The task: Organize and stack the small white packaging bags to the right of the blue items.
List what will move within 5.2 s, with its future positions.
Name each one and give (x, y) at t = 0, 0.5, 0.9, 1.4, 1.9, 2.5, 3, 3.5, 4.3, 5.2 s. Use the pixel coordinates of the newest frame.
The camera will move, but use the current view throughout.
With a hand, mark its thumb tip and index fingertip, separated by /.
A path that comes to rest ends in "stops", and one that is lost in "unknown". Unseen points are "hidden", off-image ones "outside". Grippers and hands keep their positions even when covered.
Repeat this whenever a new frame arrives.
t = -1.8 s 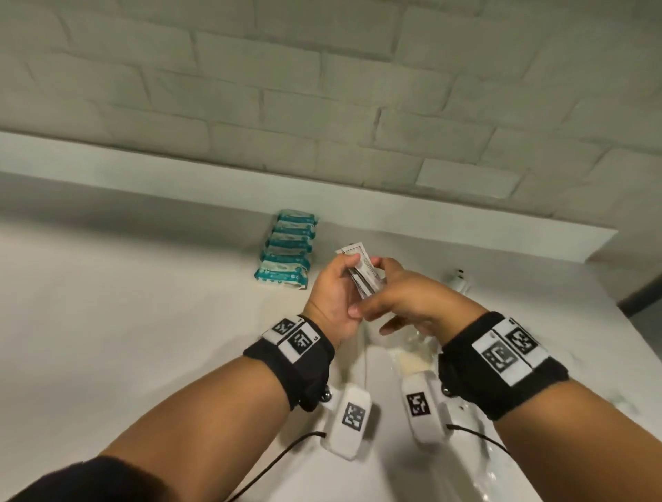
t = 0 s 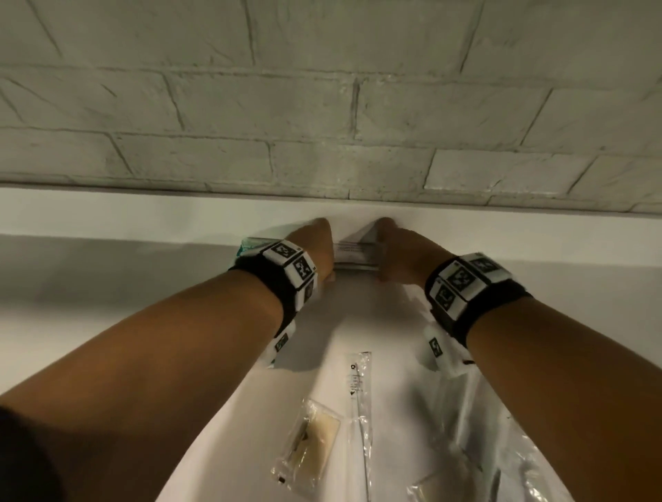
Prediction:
left hand: (331, 259)/(319, 235) (325, 222)/(326, 236) unknown
right hand: (378, 274)/(381, 234) (379, 249)/(378, 253) (402, 282)/(390, 268) outside outside outside (569, 473)/(563, 434) outside outside outside

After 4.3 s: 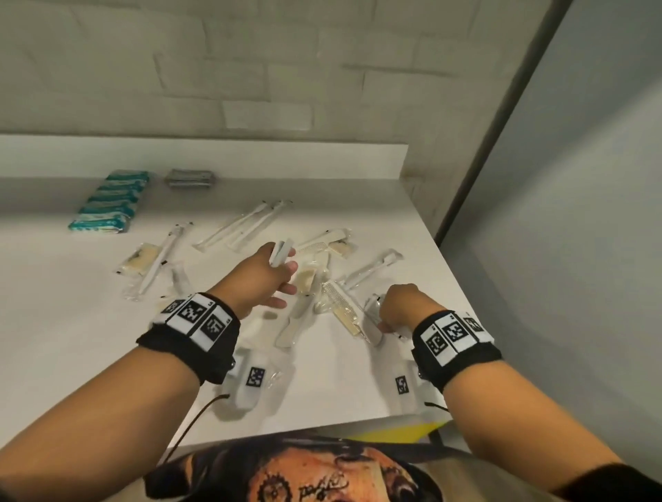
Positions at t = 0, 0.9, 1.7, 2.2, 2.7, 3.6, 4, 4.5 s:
thin stack of white sachets: (280, 253) (161, 203) (89, 211) outside (10, 217) (48, 216) (16, 213) (43, 219)
left hand: (296, 259)/(294, 253) (196, 222)/(198, 197) (103, 223)/(121, 207) (2, 223)/(48, 224) (19, 221)/(65, 233) (46, 227)/(61, 225) (44, 218)/(52, 232) (48, 228)/(68, 223)
right hand: (384, 321)/(395, 311) (185, 204)/(194, 193) (114, 208)/(119, 202) outside/(3, 190) (10, 215)/(24, 202) (59, 211)/(64, 203) outside/(14, 200) (46, 224)/(47, 205)

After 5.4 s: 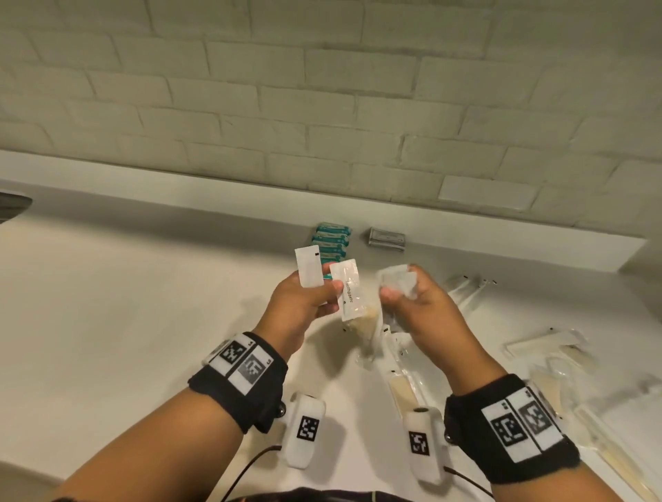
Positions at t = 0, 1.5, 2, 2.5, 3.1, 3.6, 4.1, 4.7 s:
thin stack of white sachets: (346, 287) (334, 292) (346, 319) (344, 281) (392, 264) (390, 256) (389, 258) (387, 261)
left hand: (340, 284)/(339, 267) (348, 265)/(348, 267) (362, 305)/(370, 302) (341, 247)/(351, 256) (388, 250)/(381, 234) (376, 261)/(373, 258) (374, 267)/(374, 259) (388, 264)/(377, 258)
right hand: (379, 290)/(380, 280) (343, 303)/(376, 268) (340, 340)/(331, 240) (354, 284)/(359, 268) (396, 268)/(398, 268) (387, 265)/(390, 255) (392, 274)/(391, 257) (414, 281)/(411, 266)

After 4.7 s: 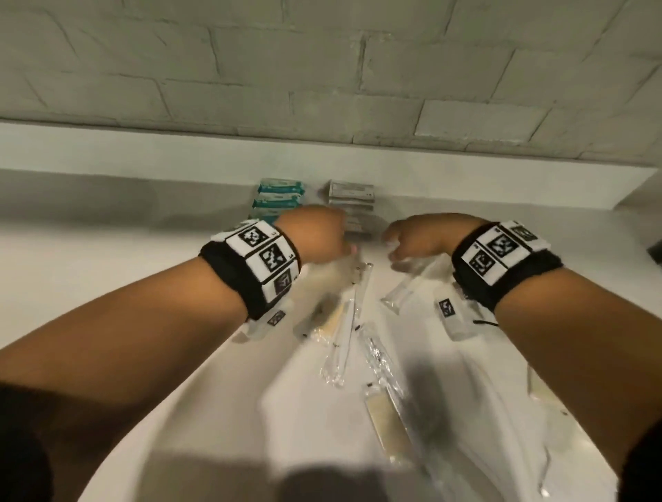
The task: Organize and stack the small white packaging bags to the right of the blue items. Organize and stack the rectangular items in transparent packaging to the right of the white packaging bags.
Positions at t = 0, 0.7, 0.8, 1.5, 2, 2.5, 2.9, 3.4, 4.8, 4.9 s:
bunch of beige bars in clear wrappers: (327, 320) (329, 339) (370, 395) (414, 428) (541, 352) (503, 362) (504, 364) (503, 334) (345, 398) (327, 401)
left hand: (354, 243)/(340, 232) (336, 374)/(327, 348) (368, 431)/(361, 416) (439, 491)/(417, 460) (595, 400)/(532, 355) (542, 409)/(499, 348) (539, 407)/(498, 351) (575, 378)/(501, 337) (389, 447)/(394, 420) (366, 455)/(369, 429)
right hand: (390, 256)/(384, 233) (559, 402)/(537, 379) (588, 397)/(564, 377) outside/(628, 446) outside/(645, 451) outside/(618, 455) (611, 341)/(614, 324) (598, 320)/(591, 289) (394, 431)/(410, 437) (379, 425)/(388, 429)

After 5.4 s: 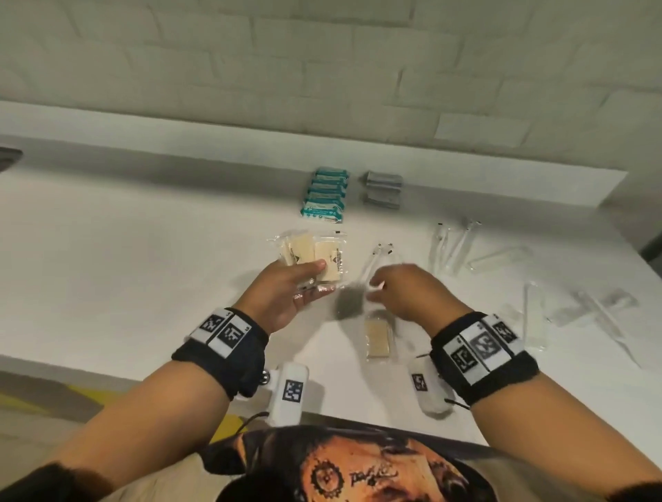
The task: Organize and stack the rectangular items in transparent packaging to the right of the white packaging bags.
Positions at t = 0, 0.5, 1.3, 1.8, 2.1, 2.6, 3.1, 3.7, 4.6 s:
bunch of beige bars in clear wrappers: (313, 256) (323, 254) (318, 254) (323, 258) (319, 252) (320, 247) (303, 261) (314, 258) (301, 270)
left hand: (326, 263)/(325, 260) (339, 253)/(342, 246) (327, 258)/(334, 249) (337, 267)/(342, 251) (323, 233)/(342, 239) (335, 259)/(328, 248) (306, 256)/(317, 246) (327, 261)/(333, 245) (324, 259)/(325, 262)
right hand: (367, 295)/(370, 287) (363, 264)/(356, 266) (389, 266)/(389, 272) (348, 250)/(349, 251) (343, 261)/(352, 250) (346, 237)/(350, 237) (383, 264)/(385, 273) (335, 265)/(343, 265) (380, 255)/(384, 261)

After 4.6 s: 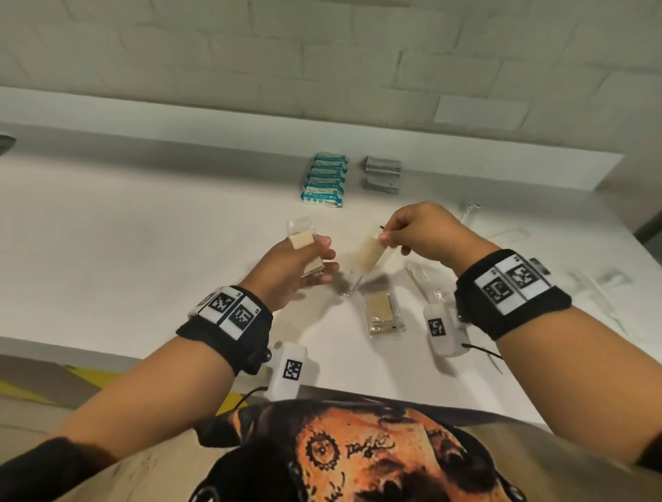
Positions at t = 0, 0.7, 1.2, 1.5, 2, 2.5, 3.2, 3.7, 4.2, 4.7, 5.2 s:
bunch of beige bars in clear wrappers: (305, 249) (337, 251) (345, 246) (353, 237) (359, 257) (384, 311) (379, 291) (382, 291) (388, 248) (393, 190) (382, 204)
left hand: (328, 238)/(328, 241) (336, 256)/(338, 249) (338, 236)/(336, 222) (343, 237)/(342, 229) (352, 239)/(351, 236) (372, 303)/(364, 318) (384, 308)/(378, 261) (391, 301)/(385, 254) (384, 257)/(369, 222) (388, 194)/(393, 194) (377, 200)/(370, 208)
right hand: (383, 234)/(387, 240) (348, 236)/(353, 241) (358, 234)/(359, 236) (367, 228)/(366, 233) (359, 235)/(360, 235) (377, 277)/(390, 271) (376, 308)/(381, 290) (393, 301)/(390, 283) (391, 259)/(398, 256) (397, 189)/(396, 194) (385, 205)/(389, 205)

